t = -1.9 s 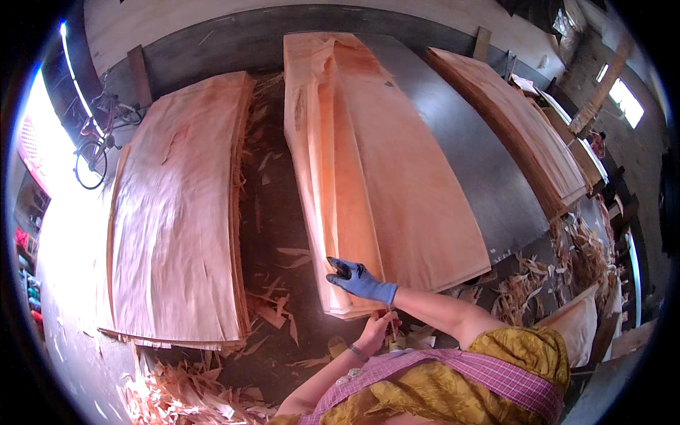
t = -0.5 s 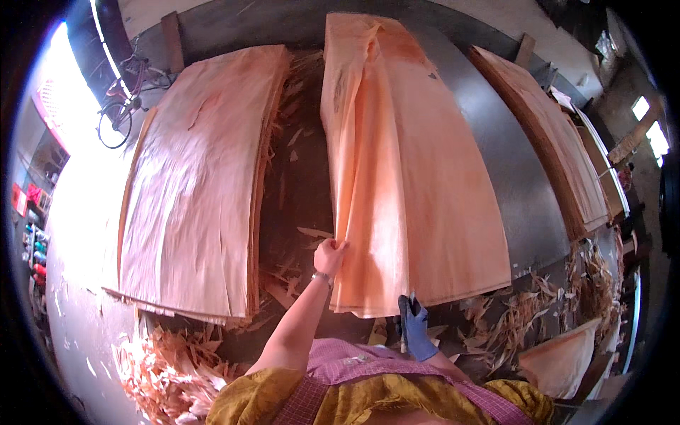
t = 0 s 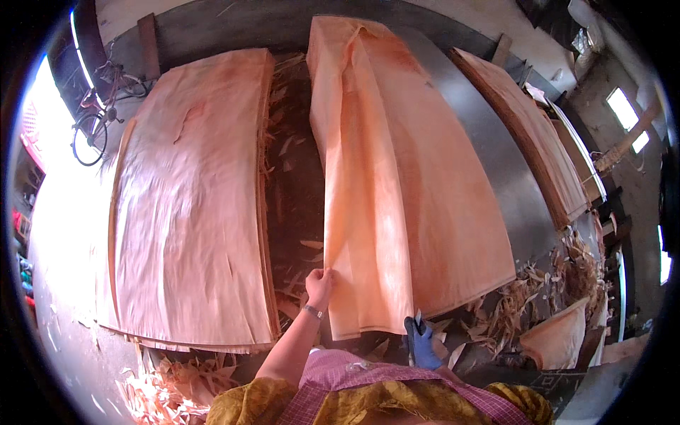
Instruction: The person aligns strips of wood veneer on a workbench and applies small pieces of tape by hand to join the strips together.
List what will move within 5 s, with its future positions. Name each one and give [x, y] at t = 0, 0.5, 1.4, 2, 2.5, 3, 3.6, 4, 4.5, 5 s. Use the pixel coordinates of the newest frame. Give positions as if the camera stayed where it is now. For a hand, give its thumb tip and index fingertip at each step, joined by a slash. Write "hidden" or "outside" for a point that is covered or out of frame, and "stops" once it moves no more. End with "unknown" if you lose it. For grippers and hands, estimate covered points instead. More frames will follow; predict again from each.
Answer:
large veneer sheet with a hole: [363, 191] [349, 190] [343, 187] [415, 209] [498, 197] [485, 161] [480, 165] [477, 151] [465, 156] [473, 162]
small utility knife: [414, 335] [400, 338] [398, 342] [476, 332] [544, 287] [545, 240] hidden hidden hidden hidden
left hand: [329, 268]/[330, 273] [312, 274]/[313, 279] [317, 279]/[316, 283] [356, 282]/[359, 287] [430, 298]/[435, 310] [429, 253]/[427, 254] [445, 276]/[445, 279] [425, 256]/[427, 261] [424, 279]/[427, 284] [423, 281]/[428, 285]
right hand: [409, 320]/[409, 331] [393, 325]/[393, 336] [391, 327]/[391, 336] [472, 316]/[471, 324] [545, 270]/[544, 276] [543, 227]/[541, 232] [534, 248]/[533, 249] [528, 230]/[527, 232] [523, 238]/[523, 241] [530, 252]/[531, 252]

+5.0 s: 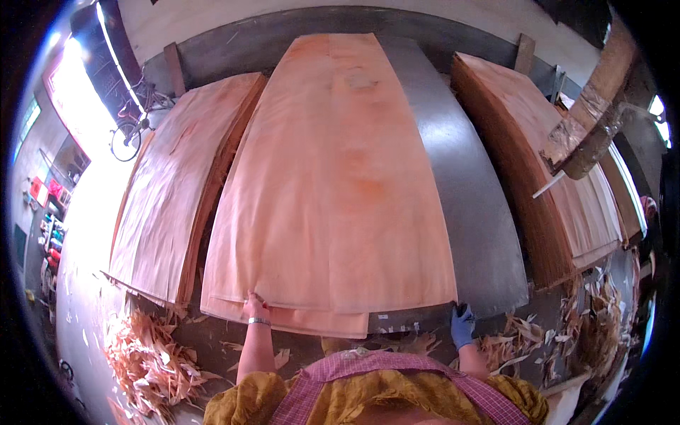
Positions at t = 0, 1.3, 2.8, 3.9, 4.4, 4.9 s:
large veneer sheet with a hole: [335, 170] [366, 176] [374, 174] [371, 178] stops
long thin bamboo stick: hidden hidden [477, 178] [465, 181] [464, 163] [473, 132]
left hand: [248, 288]/[254, 295] [265, 287]/[268, 295] [256, 286]/[262, 294] [251, 296]/[254, 299] [256, 299]/[261, 300] [256, 299]/[259, 300]
right hand: [454, 307]/[461, 307] [470, 294]/[470, 298] [504, 304]/[510, 305] [489, 255]/[495, 257] [483, 222]/[487, 225] [485, 196]/[484, 205]

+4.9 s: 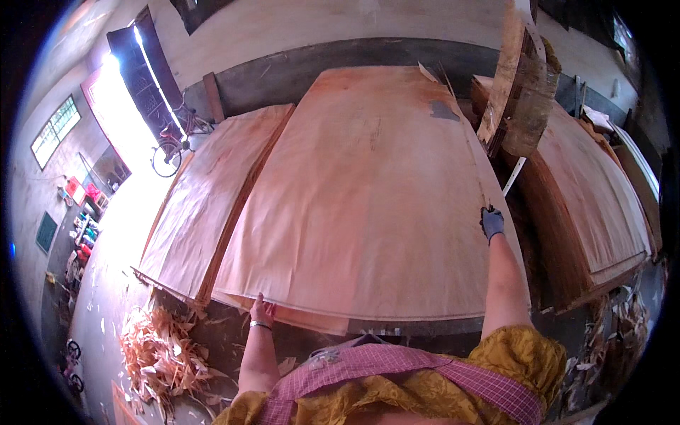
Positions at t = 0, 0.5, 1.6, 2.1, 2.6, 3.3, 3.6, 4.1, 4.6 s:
large veneer sheet with a hole: [370, 191] [368, 190] [368, 191] [352, 193] [353, 193] [358, 193] [360, 194] [362, 200] [398, 197]
long thin bamboo stick: [467, 143] [452, 157] [405, 176] [394, 181] [398, 177] [400, 180] [402, 186] [341, 192] [326, 202]
left hand: [259, 292]/[263, 295] [264, 291]/[267, 294] [252, 296]/[255, 302] [237, 288]/[243, 293] [238, 279]/[241, 281] [240, 290]/[243, 297] [238, 292]/[241, 298] [235, 292]/[237, 297] [247, 295]/[240, 288]
right hand: [483, 207]/[484, 216] [480, 215]/[486, 217] [420, 263]/[427, 267] [423, 298]/[446, 295] [429, 305]/[442, 303] [435, 302]/[446, 297] [435, 308]/[448, 305] [347, 287]/[352, 292] [442, 297]/[456, 291]

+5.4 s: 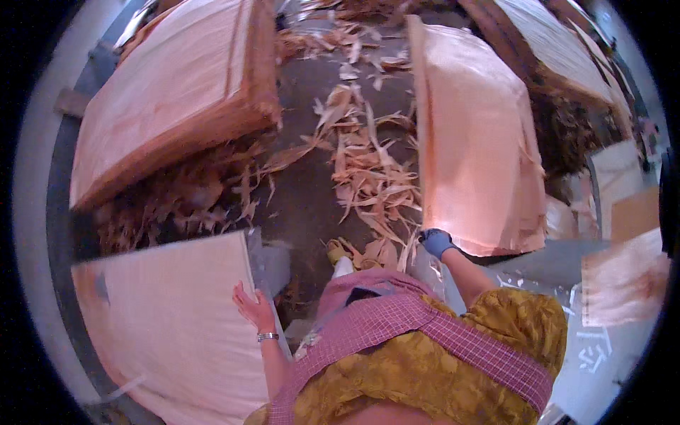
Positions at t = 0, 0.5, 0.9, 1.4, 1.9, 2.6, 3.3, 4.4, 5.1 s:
smaller pale veneer sheet: [476, 138] [476, 138] [476, 91] [475, 71] [480, 58] [477, 57] [467, 24] [115, 168] [72, 207]
left hand: [257, 292]/[239, 281] [273, 176]/[267, 161] [342, 135]/[340, 126] [421, 87]/[398, 90] [431, 85]/[428, 87] [428, 74]/[421, 75] [414, 17]/[412, 20] [146, 356]/[150, 356] [122, 377]/[134, 383]
right hand: [421, 239]/[423, 238] [437, 206]/[453, 201] [481, 167]/[500, 167] [488, 172]/[495, 178] [524, 176]/[532, 179] [476, 140]/[484, 137] [493, 119]/[499, 118] [205, 83]/[202, 95] [116, 185]/[120, 193]

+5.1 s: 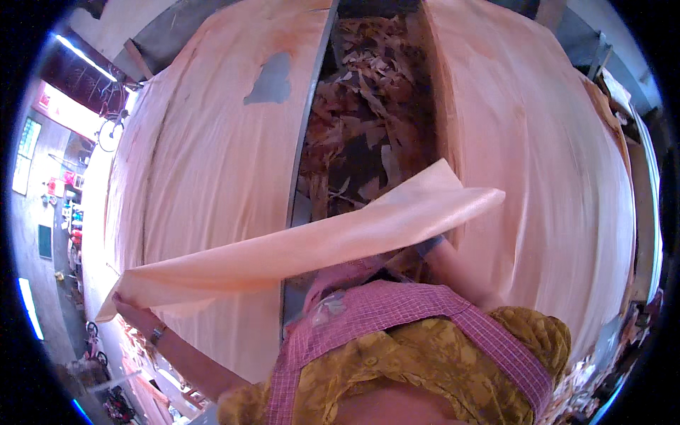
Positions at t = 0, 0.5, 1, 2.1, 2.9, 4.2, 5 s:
small utility knife: hidden hidden hidden [332, 11] [326, 5] [303, 24] [308, 17]
smaller pale veneer sheet: [303, 250] [287, 103] [258, 34] [282, 62] [288, 41] [298, 44] [298, 44]
left hand: [114, 294]/[118, 286] [165, 162]/[169, 163] [163, 121]/[166, 120] [275, 148]/[276, 150] [300, 58]/[307, 61] [305, 28]/[294, 30] [303, 27]/[287, 32]
right hand: [409, 189]/[393, 196] [366, 32]/[359, 43] outside/[296, 3] [319, 11]/[323, 13] [324, 5]/[318, 5] [307, 22]/[304, 24] [314, 15]/[309, 18]

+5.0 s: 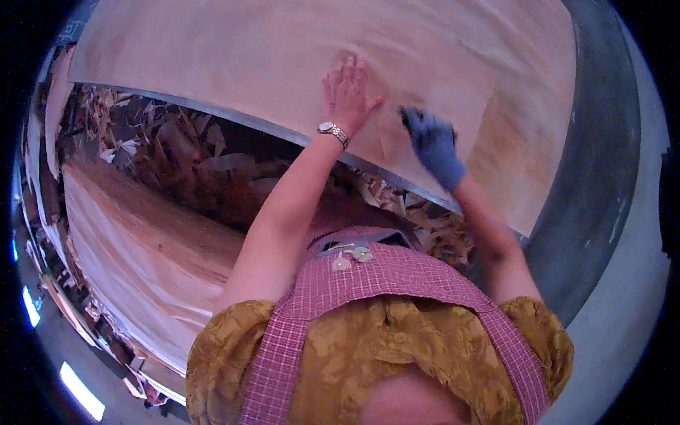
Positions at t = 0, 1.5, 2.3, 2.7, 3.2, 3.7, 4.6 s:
small utility knife: [407, 117] [398, 171] [410, 169] [408, 167] [407, 162] [418, 161] [462, 243]
smaller pale veneer sheet: [308, 74] [313, 67] [315, 68] [314, 75] [294, 91] [299, 37] outside
small cut veneer patch: hidden hidden hidden hidden hidden [407, 127] [424, 140]
left hand: [381, 97]/[362, 60] [380, 20]/[391, 7] [304, 25]/[332, 13] [296, 53]/[329, 22] [275, 43]/[279, 35] outside [403, 132]/[417, 103]
right hand: [410, 131]/[405, 119] [401, 173]/[406, 161] [411, 174]/[419, 164] [412, 174]/[420, 162] [409, 172]/[415, 161] [419, 163]/[423, 155] [461, 246]/[472, 235]

